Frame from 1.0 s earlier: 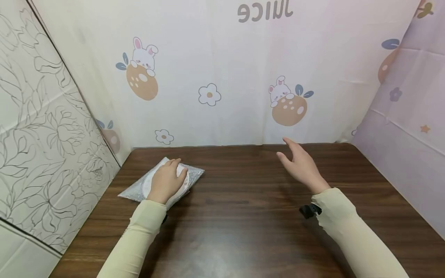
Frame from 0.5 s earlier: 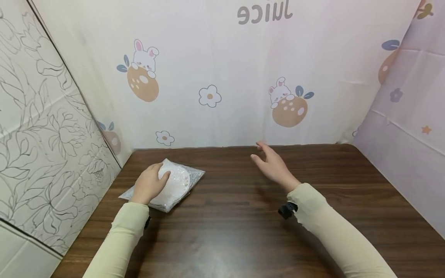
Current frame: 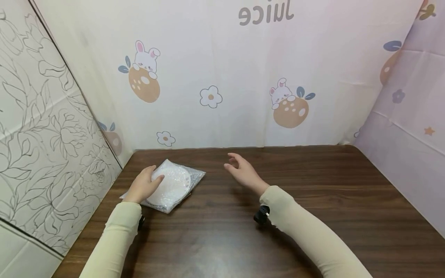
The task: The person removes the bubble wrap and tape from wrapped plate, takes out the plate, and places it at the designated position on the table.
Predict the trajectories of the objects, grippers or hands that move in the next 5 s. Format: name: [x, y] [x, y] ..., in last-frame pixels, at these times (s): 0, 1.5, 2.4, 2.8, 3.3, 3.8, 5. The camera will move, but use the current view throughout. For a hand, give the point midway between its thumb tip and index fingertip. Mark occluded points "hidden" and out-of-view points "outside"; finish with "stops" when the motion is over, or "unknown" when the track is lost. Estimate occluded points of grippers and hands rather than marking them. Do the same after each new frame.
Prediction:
white patterned plate: [168, 185] [168, 184] [176, 185] [182, 184] [190, 185] [202, 186] [223, 188]
clear bubble wrap sheet: [166, 185] [167, 184] [176, 185] [182, 184] [190, 185] [202, 186] [223, 188]
left hand: [164, 171] [158, 176] [167, 176] [173, 176] [184, 177] [197, 178] [219, 178]
right hand: [233, 159] [204, 176] [213, 175] [219, 175] [230, 177] [242, 179] [265, 184]

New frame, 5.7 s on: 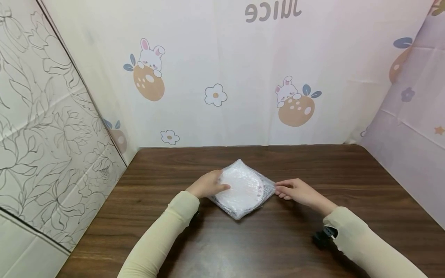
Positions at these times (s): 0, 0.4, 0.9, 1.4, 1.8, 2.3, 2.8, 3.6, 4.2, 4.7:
left hand: [233, 178] [238, 179] [239, 180] [240, 180] [249, 189] [256, 199] [255, 203] [265, 212] [265, 208] [267, 209]
right hand: [283, 187] [288, 189] [291, 188] [289, 177] [277, 172] [271, 175] [270, 180] stops

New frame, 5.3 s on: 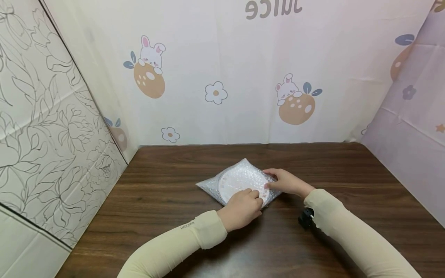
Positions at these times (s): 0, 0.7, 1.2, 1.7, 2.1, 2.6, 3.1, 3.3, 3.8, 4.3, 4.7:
left hand: [266, 212] [268, 212] [269, 209] [268, 206] [268, 203] [268, 199] [260, 182] [255, 176] [248, 172] [242, 173] [233, 162]

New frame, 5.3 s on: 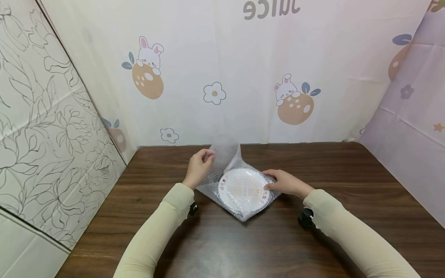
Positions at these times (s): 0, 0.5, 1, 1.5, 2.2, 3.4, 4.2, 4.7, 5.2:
left hand: [221, 156] [216, 154] [211, 145] [223, 152] [224, 161] [228, 160] [237, 181] [235, 188] [234, 187]

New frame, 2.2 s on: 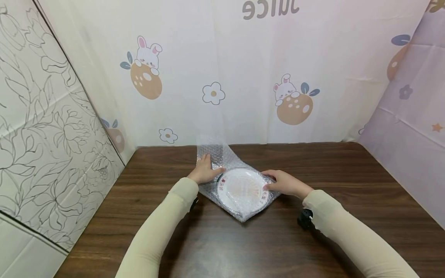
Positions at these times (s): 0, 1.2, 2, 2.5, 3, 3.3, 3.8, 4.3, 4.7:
left hand: [223, 161] [227, 160] [236, 181] [235, 188] stops

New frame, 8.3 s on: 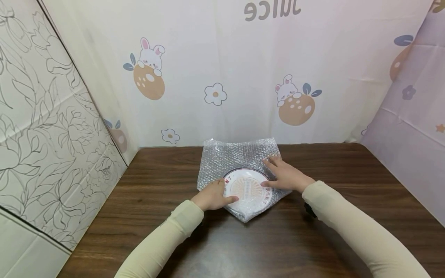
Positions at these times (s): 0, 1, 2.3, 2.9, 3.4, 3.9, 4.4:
right hand: [270, 172] [269, 174] [268, 174] [266, 166] [265, 174] [274, 173] [284, 176]

